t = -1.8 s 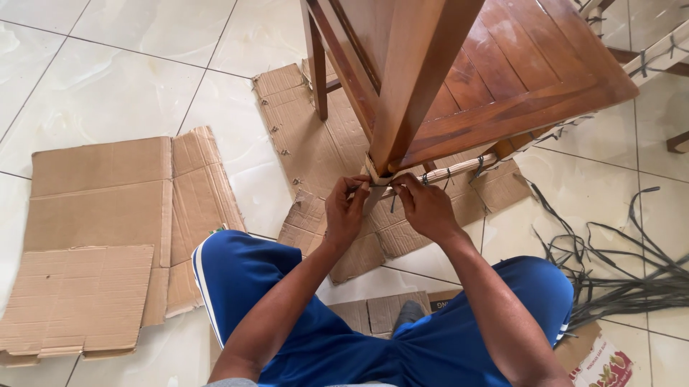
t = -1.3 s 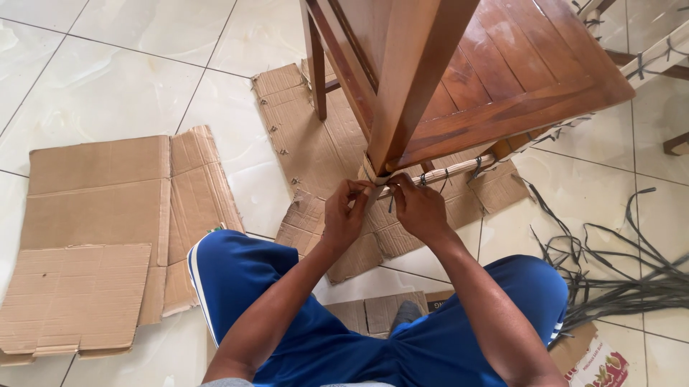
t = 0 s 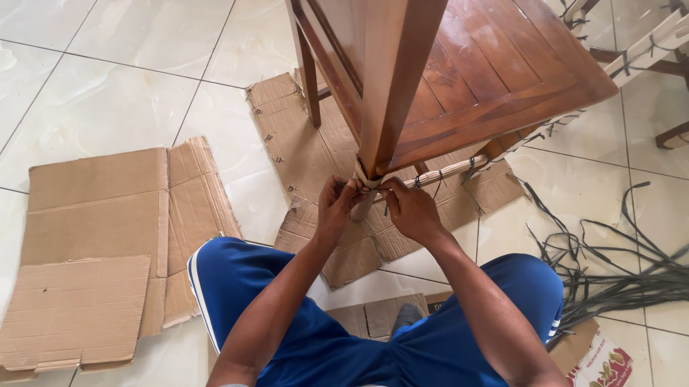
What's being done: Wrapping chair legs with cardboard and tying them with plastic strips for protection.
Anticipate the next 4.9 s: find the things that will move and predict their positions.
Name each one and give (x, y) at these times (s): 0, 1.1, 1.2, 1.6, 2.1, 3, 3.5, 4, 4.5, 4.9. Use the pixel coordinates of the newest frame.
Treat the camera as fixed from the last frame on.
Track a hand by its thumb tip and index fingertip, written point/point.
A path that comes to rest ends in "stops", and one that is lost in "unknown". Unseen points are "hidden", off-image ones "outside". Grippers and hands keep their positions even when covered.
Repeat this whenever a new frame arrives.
short black plastic strip: (370, 189) (370, 189) (370, 189) (371, 190) (371, 190) (372, 198) (375, 198) (375, 201) stops
left hand: (351, 181)/(350, 183) (374, 194)/(360, 178) (375, 193)/(361, 179) (373, 193)/(361, 182) (368, 190)/(362, 186) (367, 196)/(372, 194) (369, 193)/(373, 194) (371, 193)/(368, 196) (372, 190)/(363, 202) (370, 193)/(371, 195)
right hand: (389, 194)/(383, 193) (380, 201)/(372, 197) (381, 205)/(372, 197) (379, 205)/(372, 199) (379, 202)/(375, 202) (379, 200)/(376, 202) (378, 202)/(377, 204) (378, 200)/(375, 202) (380, 202)/(377, 207) (384, 202)/(379, 205)

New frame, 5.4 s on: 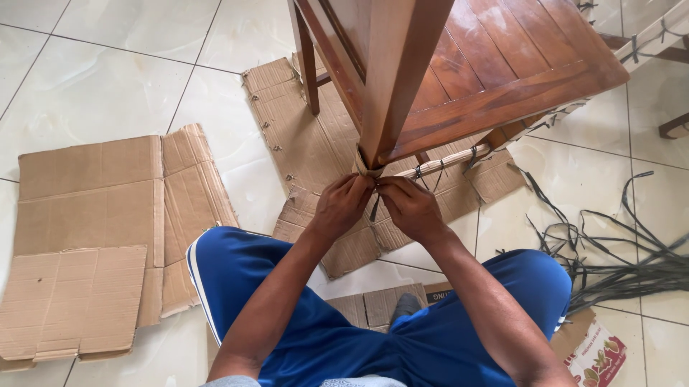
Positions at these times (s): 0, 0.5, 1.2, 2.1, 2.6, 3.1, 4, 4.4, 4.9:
short black plastic strip: (377, 192) (380, 186) (373, 179) (371, 181) (373, 177) (379, 176) (366, 176) stops
left hand: (372, 184)/(370, 186) (370, 183)/(372, 185) (367, 184)/(367, 183) (362, 187)/(364, 182) (359, 185)/(357, 184) (367, 191)/(364, 189) (399, 251)/(399, 247) (402, 257)/(402, 252) (404, 252)/(405, 248)
right hand: (384, 188)/(379, 192) (383, 187)/(385, 186) (382, 186)/(377, 187) (381, 186)/(378, 184) (393, 177)/(393, 177) (402, 173)/(400, 173) (448, 254)/(449, 252) (483, 265)/(496, 263) (479, 257)/(489, 255)

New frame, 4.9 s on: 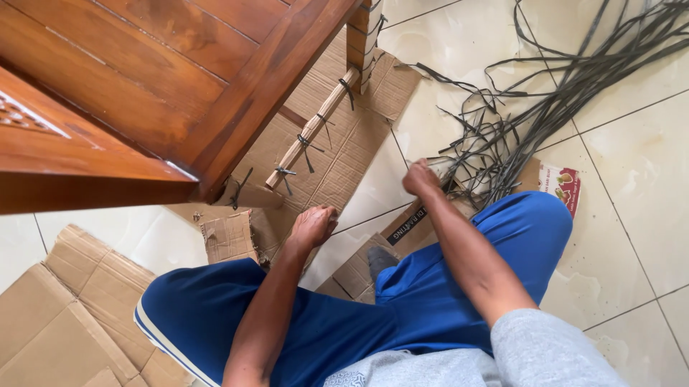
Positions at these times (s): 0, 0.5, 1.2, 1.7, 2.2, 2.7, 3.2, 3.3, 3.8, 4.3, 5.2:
short black plastic strip: (435, 160) (301, 200) (325, 213) (244, 209) (264, 207) (214, 194) (234, 220) (237, 224) (241, 233) (241, 232) (233, 227)
left hand: (333, 224)/(334, 217) (310, 209)/(316, 199) (244, 206)/(254, 209) (198, 204)/(204, 191) (198, 176)/(215, 173) (185, 186)/(194, 183) (207, 215)/(212, 214) (213, 216)/(216, 216) (229, 229)/(227, 225) (245, 229)/(245, 224) (246, 234)/(246, 226)
right hand: (410, 179)/(420, 168) (303, 200)/(297, 204) (277, 187)/(281, 192) (246, 189)/(244, 196) (244, 183)/(239, 187) (245, 186)/(244, 188) (239, 213)/(241, 210) (239, 218)/(238, 215) (239, 233)/(240, 231) (245, 249)/(250, 249) (225, 231)/(232, 222)

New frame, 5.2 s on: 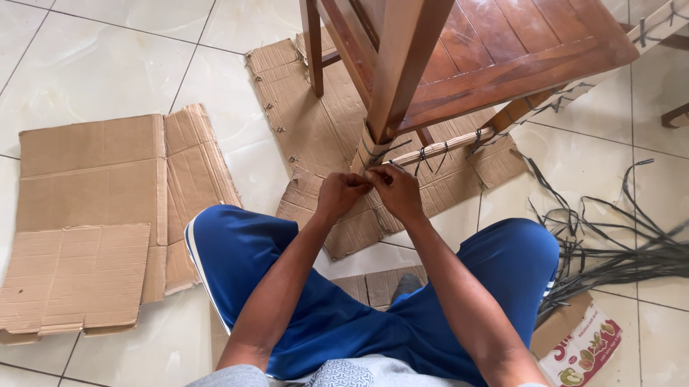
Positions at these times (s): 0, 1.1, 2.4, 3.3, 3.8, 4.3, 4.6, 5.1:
short black plastic strip: (365, 178) (364, 172) (361, 170) (362, 168) (366, 164) (369, 166) (367, 166) (368, 172)
left hand: (368, 190)/(367, 185) (358, 173)/(358, 165) (363, 175)/(362, 171) (352, 170)/(353, 168) (351, 161)/(353, 159) (355, 161)/(362, 158) (350, 169)/(356, 161) (357, 183)/(362, 176)
right hand: (366, 175)/(370, 174) (369, 179)/(366, 178) (367, 180)/(362, 176) (372, 179)/(370, 172) (376, 180)/(377, 178) (383, 184)/(382, 188) (383, 186)/(383, 187) (382, 190)/(382, 190)

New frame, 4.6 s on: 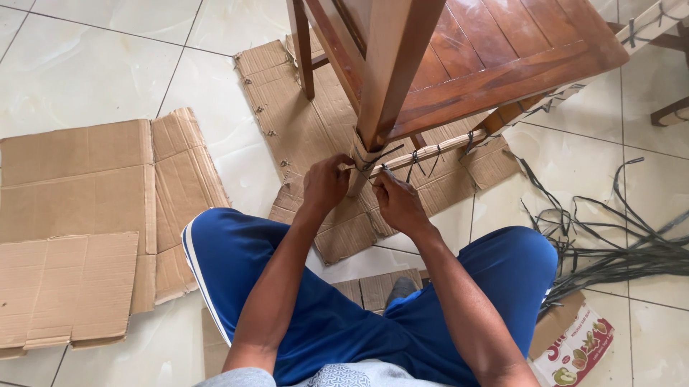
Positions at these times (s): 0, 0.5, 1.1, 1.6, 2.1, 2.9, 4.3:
left hand: (345, 173)/(351, 165) (352, 187)/(357, 180) (364, 183)/(361, 181) (363, 192)/(361, 189) (358, 193)/(360, 189) (354, 180)/(355, 176) (357, 172)/(359, 174)
right hand: (378, 190)/(378, 191) (377, 194)/(377, 194) (368, 195)/(366, 197) (359, 175)/(369, 180) (362, 179)/(363, 176) stops

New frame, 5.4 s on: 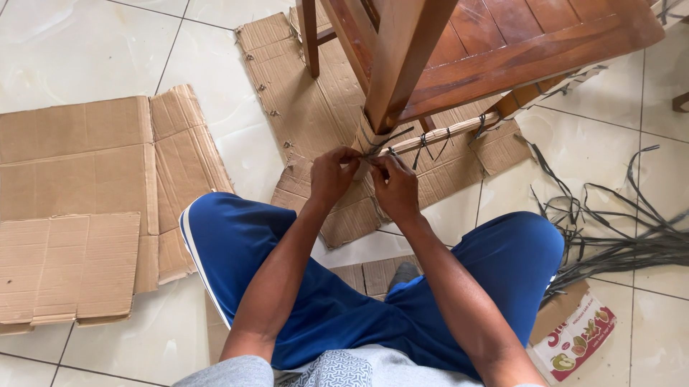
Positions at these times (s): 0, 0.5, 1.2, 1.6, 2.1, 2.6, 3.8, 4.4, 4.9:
short black plastic strip: (366, 158) (368, 158) (372, 160) (364, 143) stops
long black plastic strip: hidden hidden hidden hidden hidden hidden (544, 242) (548, 198) (527, 196)
left hand: (358, 161)/(359, 156) (359, 160)/(359, 156) (365, 170)/(362, 165) (377, 191)/(374, 193) (395, 211)/(394, 211) (400, 216)/(398, 215) (402, 220)/(399, 219) (423, 198)/(435, 192) (421, 167)/(423, 175)
right hand: (373, 169)/(374, 164) (378, 167)/(376, 170) (389, 165)/(385, 164) (419, 167)/(416, 168) (441, 206)/(442, 203) (447, 217)/(449, 216) (479, 236)/(488, 246) (431, 190)/(435, 187) (433, 183)/(426, 186)

